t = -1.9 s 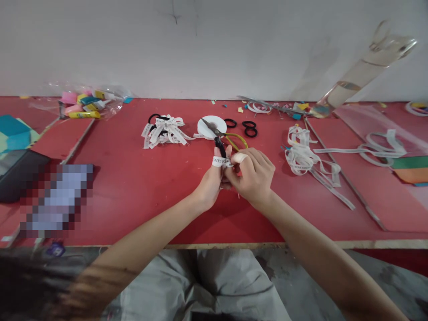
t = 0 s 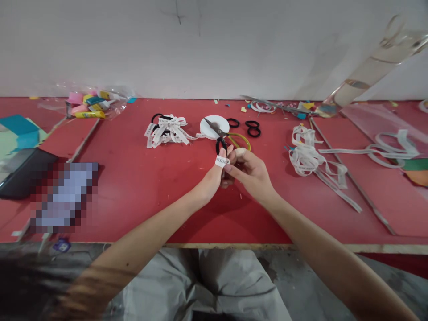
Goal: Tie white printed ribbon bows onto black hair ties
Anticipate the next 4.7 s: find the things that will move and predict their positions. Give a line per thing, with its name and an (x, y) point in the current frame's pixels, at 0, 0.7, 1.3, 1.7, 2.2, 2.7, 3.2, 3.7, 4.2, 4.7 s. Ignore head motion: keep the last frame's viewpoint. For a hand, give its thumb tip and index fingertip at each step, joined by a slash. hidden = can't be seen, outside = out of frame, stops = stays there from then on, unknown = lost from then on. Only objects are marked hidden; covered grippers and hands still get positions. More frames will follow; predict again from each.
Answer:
black hair tie: (222, 147) (223, 142) (231, 150) (236, 153) (235, 154) (231, 153) (229, 153) (234, 153) (234, 157) (229, 153)
left hand: (227, 142)/(234, 169) (222, 142)/(236, 169) (234, 151)/(239, 171) (229, 149)/(243, 166) (230, 149)/(241, 168) (223, 144)/(240, 145) (219, 141)/(238, 142) (228, 149)/(239, 143) (225, 145)/(238, 139) (227, 156)/(232, 132)
right hand: (225, 166)/(229, 164) (233, 165)/(240, 166) (232, 165)/(230, 165) (235, 166)/(237, 167) (231, 168)/(226, 161) (231, 167)/(225, 162) (229, 168)/(222, 164) (232, 169)/(227, 166) (232, 177)/(227, 178) (225, 184)/(222, 184)

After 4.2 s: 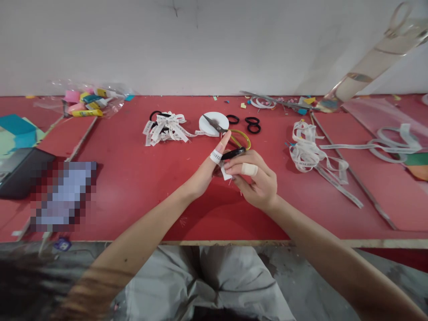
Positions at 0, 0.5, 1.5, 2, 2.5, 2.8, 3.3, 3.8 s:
black hair tie: (233, 154) (228, 150) (225, 154) (231, 157) (236, 168) (232, 163) (228, 156) (235, 160)
white printed ribbon: (218, 160) (215, 160) (213, 153) (216, 157) (220, 176) (216, 163) (213, 154) (222, 162)
left hand: (224, 142)/(238, 136) (226, 153)/(231, 129) (217, 140)/(224, 131) (225, 148)/(232, 126) (240, 187)/(250, 138) (230, 157)/(233, 125) (219, 144)/(226, 125) (238, 163)/(245, 130)
right hand: (231, 174)/(226, 175) (225, 181)/(221, 182) (217, 174)/(222, 178) (217, 174)/(219, 176) (220, 179)/(219, 180) (221, 170)/(219, 170) (221, 167)/(219, 169) (228, 166)/(223, 164)

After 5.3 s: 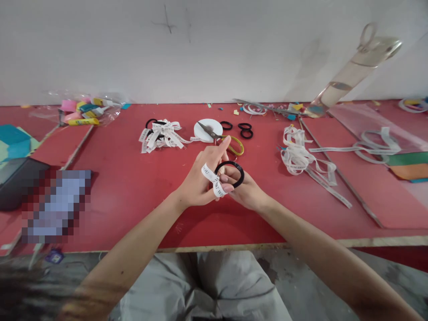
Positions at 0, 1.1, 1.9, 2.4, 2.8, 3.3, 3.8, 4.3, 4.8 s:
black hair tie: (229, 174) (221, 161) (218, 164) (229, 176) (228, 173) (228, 168) (227, 165) (229, 166) (230, 169)
white printed ribbon: (214, 180) (207, 160) (206, 167) (214, 180) (215, 175) (216, 168) (217, 170) (218, 168) (218, 173)
right hand: (222, 176)/(221, 182) (214, 172)/(212, 175) (219, 176)/(209, 177) (218, 188)/(222, 192) (223, 186)/(221, 189) (227, 182)/(230, 184) (228, 164)/(224, 174) (219, 168)/(218, 170) (217, 172)/(217, 178)

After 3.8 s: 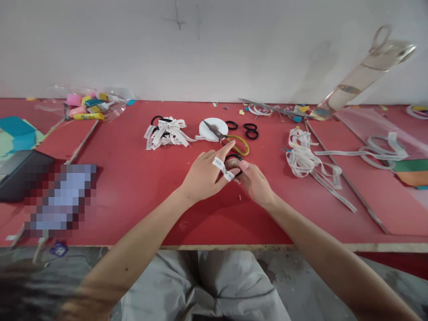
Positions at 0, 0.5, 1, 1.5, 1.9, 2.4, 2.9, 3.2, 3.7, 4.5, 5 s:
black hair tie: (233, 165) (235, 166) (236, 169) (238, 168) (238, 169) (238, 168) (242, 165) (244, 165) (242, 166) (246, 160) (231, 148)
white printed ribbon: (223, 169) (224, 168) (223, 173) (223, 171) (223, 172) (224, 171) (227, 169) (230, 170) (229, 171) (230, 166) (222, 158)
left hand: (235, 169)/(234, 143) (231, 171)/(235, 146) (233, 179)/(238, 152) (235, 175)/(236, 150) (228, 179)/(238, 153) (231, 176)/(239, 154) (228, 173)/(239, 153) (228, 174)/(239, 157) (229, 177)/(244, 158) (231, 171)/(241, 156) (226, 158)/(226, 147)
right hand: (235, 163)/(230, 173) (225, 167)/(224, 169) (224, 171)/(223, 177) (224, 169)/(227, 175) (225, 170)/(227, 179) (226, 171)/(229, 178) (228, 168)/(232, 175) (229, 168)/(230, 175) (228, 172)/(233, 180) (232, 167)/(230, 169) (224, 166)/(233, 142)

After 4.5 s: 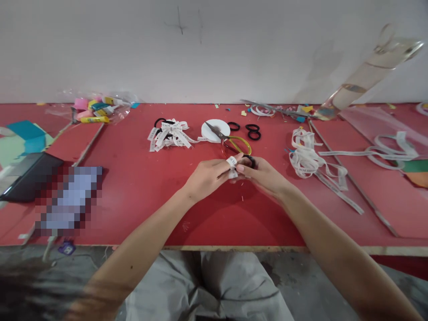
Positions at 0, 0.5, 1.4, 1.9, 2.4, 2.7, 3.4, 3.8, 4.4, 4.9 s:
black hair tie: (248, 161) (233, 149) (237, 144) (242, 139) (222, 156) (223, 157) (213, 146) (221, 153) (222, 155) (226, 155)
white printed ribbon: (233, 167) (225, 159) (232, 155) (237, 148) (229, 165) (229, 165) (225, 150) (232, 157) (234, 160) (229, 164)
left hand: (233, 172)/(243, 157) (228, 159)/(228, 148) (229, 160)/(233, 157) (235, 166)/(238, 151) (229, 158)/(228, 150) (234, 167)/(230, 155) (224, 150)/(218, 150) (231, 162)/(226, 154) (233, 163)/(228, 156) (222, 150)/(226, 144)
right hand: (234, 168)/(233, 170) (226, 168)/(236, 143) (236, 159)/(243, 139) (243, 153)/(249, 141) (231, 166)/(231, 156) (235, 160)/(234, 155) (235, 159)/(234, 164) (232, 162)/(231, 156) (232, 165)/(232, 159) (233, 162)/(233, 164)

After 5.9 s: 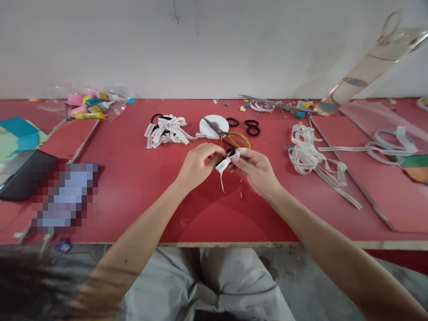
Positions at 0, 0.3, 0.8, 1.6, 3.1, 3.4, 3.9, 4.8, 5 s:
black hair tie: (227, 154) (229, 154) (228, 154) (227, 154) (219, 163) (215, 159) (214, 160) (218, 161) (218, 159)
left hand: (219, 154)/(225, 157) (227, 158)/(227, 159) (229, 159)/(226, 161) (225, 160)/(222, 162) (231, 164)/(227, 166) (223, 159)/(222, 162) (227, 159)/(226, 162) (224, 165)/(228, 164) (226, 161)/(228, 161)

